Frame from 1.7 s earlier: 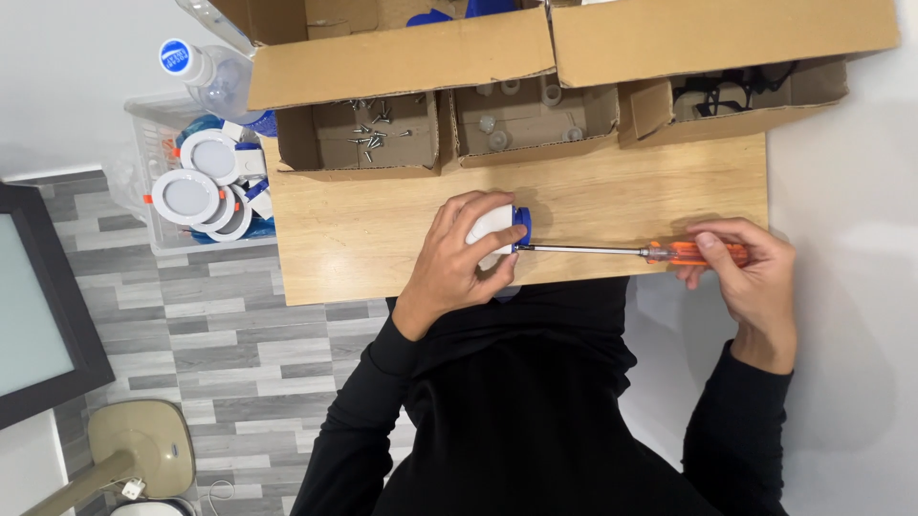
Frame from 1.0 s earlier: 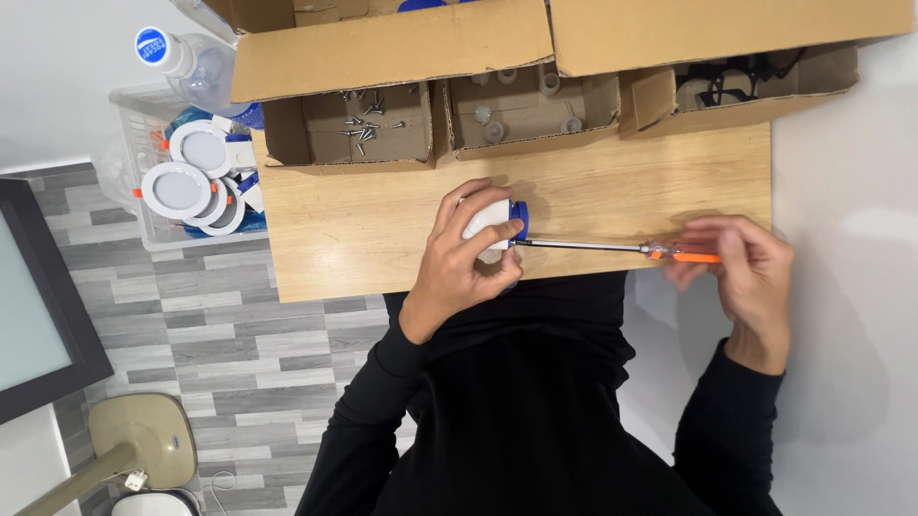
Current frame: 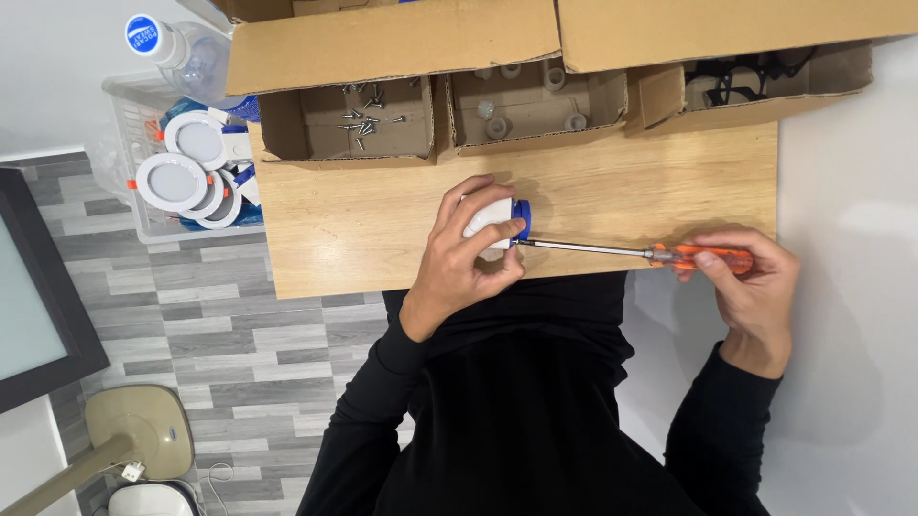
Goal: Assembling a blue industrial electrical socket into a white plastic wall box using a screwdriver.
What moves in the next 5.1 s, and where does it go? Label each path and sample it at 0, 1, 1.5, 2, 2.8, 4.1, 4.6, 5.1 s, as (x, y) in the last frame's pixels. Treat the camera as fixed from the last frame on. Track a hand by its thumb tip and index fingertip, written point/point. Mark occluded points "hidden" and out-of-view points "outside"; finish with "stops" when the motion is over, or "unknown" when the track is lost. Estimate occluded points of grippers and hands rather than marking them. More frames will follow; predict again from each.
orange-handled screwdriver: (643, 254) (656, 257) (670, 262) (681, 233) (670, 259) (647, 246) (641, 250) (638, 248)
small metal screw: (518, 242) (517, 240) (529, 240) (380, 135) hidden hidden hidden hidden
left hand: (513, 241)/(520, 227) (517, 241)/(518, 229) (530, 240)/(524, 237) (385, 124)/(365, 145) (531, 259)/(505, 201) (519, 250)/(520, 231) stops
right hand: (697, 253)/(699, 242) (723, 264)/(722, 246) (753, 298)/(748, 275) (766, 269)/(755, 253) (776, 249)/(749, 244) (733, 241)/(726, 234) (701, 246)/(699, 239) (713, 263)/(713, 219)

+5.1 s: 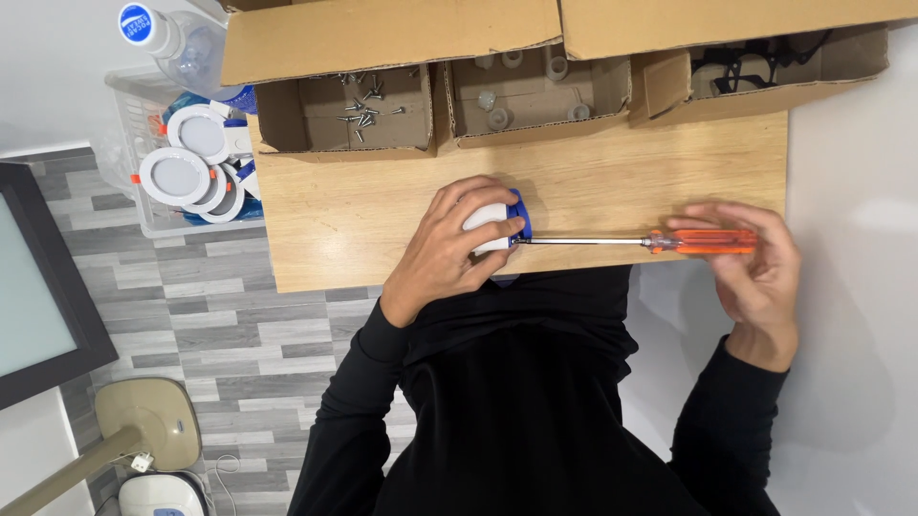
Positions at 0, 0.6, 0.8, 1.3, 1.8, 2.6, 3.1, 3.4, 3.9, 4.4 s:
orange-handled screwdriver: (641, 242) (641, 245) (641, 239) (641, 244) (641, 251) (640, 248) (646, 248) (652, 253) (672, 241) (650, 188)
small metal screw: (518, 241) (517, 242) (518, 241) (516, 242) (516, 241) (515, 241) (517, 240) (521, 239) (527, 231) (390, 121)
left hand: (516, 244)/(521, 226) (517, 243)/(520, 229) (517, 244)/(521, 230) (515, 245)/(517, 230) (512, 242)/(518, 232) (511, 242)/(517, 232) (511, 241)/(516, 233) (518, 239)/(516, 234) (526, 232)/(518, 231) (391, 119)/(364, 134)
right hand: (718, 257)/(719, 212) (691, 262)/(711, 242) (707, 249)/(702, 222) (704, 252)/(715, 242) (702, 228)/(690, 237) (708, 226)/(691, 232) (701, 268)/(717, 260) (710, 280)/(726, 277) (737, 266)/(759, 260) (700, 218)/(718, 208)

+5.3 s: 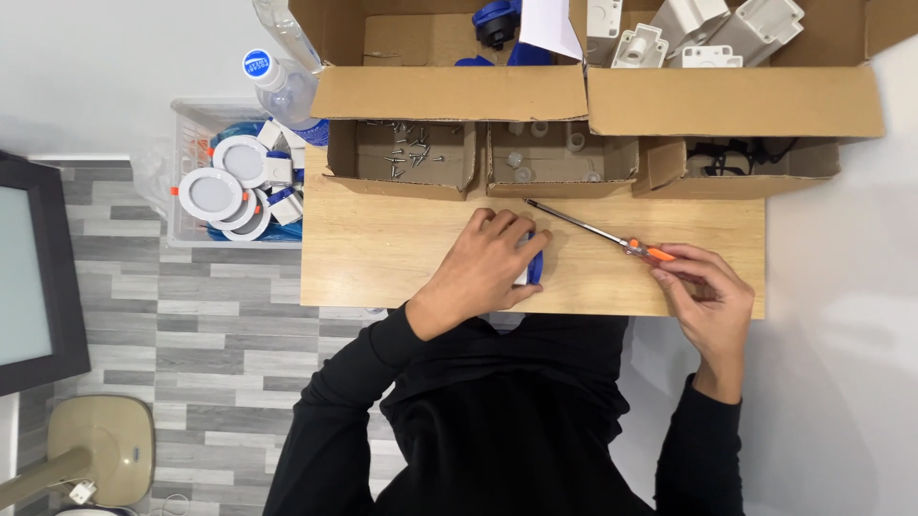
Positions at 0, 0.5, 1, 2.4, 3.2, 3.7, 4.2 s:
orange-handled screwdriver: (622, 242) (618, 242) (622, 238) (622, 238) (621, 248) (658, 305) (558, 321)
blue industrial socket with flip lid: (534, 261) (532, 257) (538, 294) (420, 256) (451, 264) (536, 242) (514, 249)
white plastic wall box: (505, 262) (524, 260) (545, 244) stops
left hand: (539, 289)/(542, 235) (547, 294)/(550, 236) (553, 341)/(555, 286) (384, 246)/(422, 231) (425, 248)/(469, 248) (511, 210)/(558, 222) (491, 208)/(541, 225)
right hand: (653, 272)/(661, 266) (652, 271)/(667, 262) (586, 288)/(587, 265) (813, 164)/(812, 148) (615, 244)/(612, 239) (653, 311)/(650, 297) (568, 338)/(555, 304)

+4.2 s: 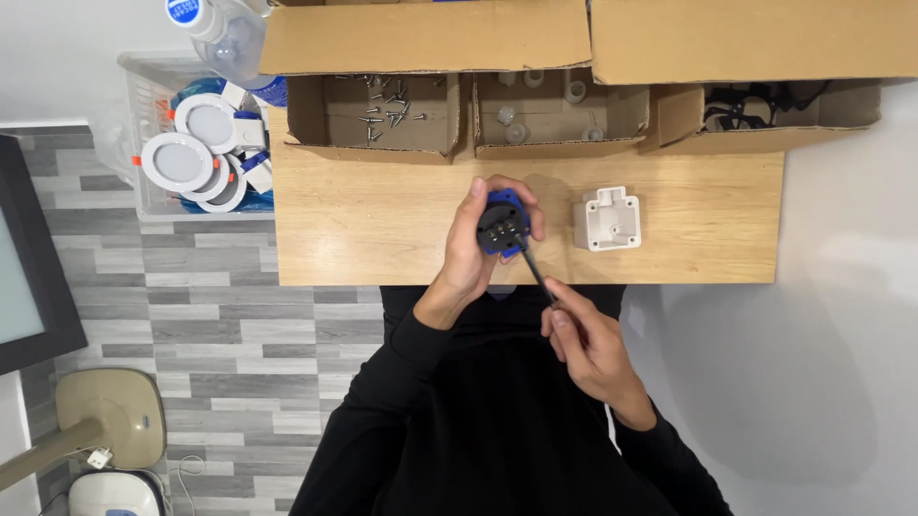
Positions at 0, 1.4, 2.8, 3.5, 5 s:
orange-handled screwdriver: (552, 298) (548, 304) (541, 300) (528, 306) (526, 310)
blue industrial socket with flip lid: (503, 225) (481, 245) (495, 243) (469, 235) (469, 232)
left hand: (477, 180)/(533, 197) (449, 202)/(513, 229) (476, 212)/(522, 225) (442, 201)/(491, 214) (446, 199)/(485, 206)
right hand: (563, 315)/(549, 280) (561, 322)/(546, 288) (545, 316)/(533, 286) (536, 319)/(517, 287) (533, 317)/(505, 289)

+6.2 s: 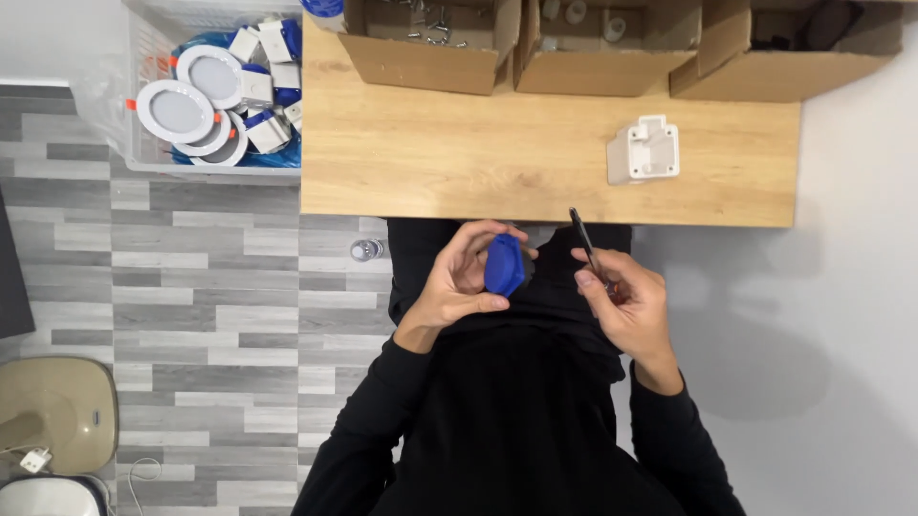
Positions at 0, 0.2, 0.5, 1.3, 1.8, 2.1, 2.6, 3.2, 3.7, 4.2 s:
orange-handled screwdriver: (595, 265) (598, 271) (604, 288) (631, 284) (708, 223) (896, 149) outside outside outside outside
blue industrial socket with flip lid: (506, 267) (506, 272) (514, 285) (530, 252) (596, 184) outside outside outside outside outside
left hand: (510, 309)/(506, 224) (509, 312)/(500, 231) (517, 326)/(513, 240) (527, 283)/(535, 193) (586, 248)/(609, 98) (830, 39)/outside outside outside outside outside
right hand: (582, 270)/(577, 249) (579, 277)/(577, 258) (563, 293)/(577, 260) (556, 283)/(568, 244) (617, 215)/(655, 161) (729, 109)/outside outside outside outside outside

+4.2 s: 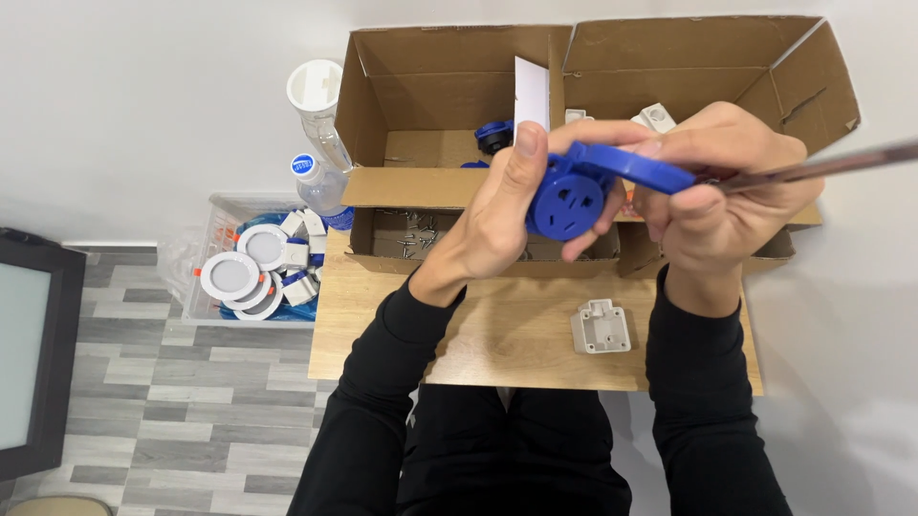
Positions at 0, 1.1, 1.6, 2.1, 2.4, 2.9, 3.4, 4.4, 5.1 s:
orange-handled screwdriver: (753, 179) (790, 143) (748, 243) (658, 326) (707, 296) (725, 233) (711, 237) (741, 226) (775, 264)
blue industrial socket with flip lid: (574, 196) (590, 227) (559, 211) (557, 224) (562, 186) (578, 194) (586, 199) (602, 177) (597, 208)
left hand: (532, 131)/(651, 140) (555, 175)/(655, 76) (510, 169)/(630, 85) (517, 215)/(615, 90) (568, 232)/(574, 98) (589, 202)/(590, 149) (599, 215)/(600, 150) (604, 233)/(601, 148) (600, 254)/(580, 152)
right hand: (696, 201)/(650, 152) (748, 134)/(720, 177) (676, 226)/(659, 169) (569, 258)/(607, 237) (596, 225)/(628, 190) (667, 203)/(654, 129) (635, 188)/(643, 142) (648, 199)/(662, 131) (632, 227)/(661, 193)

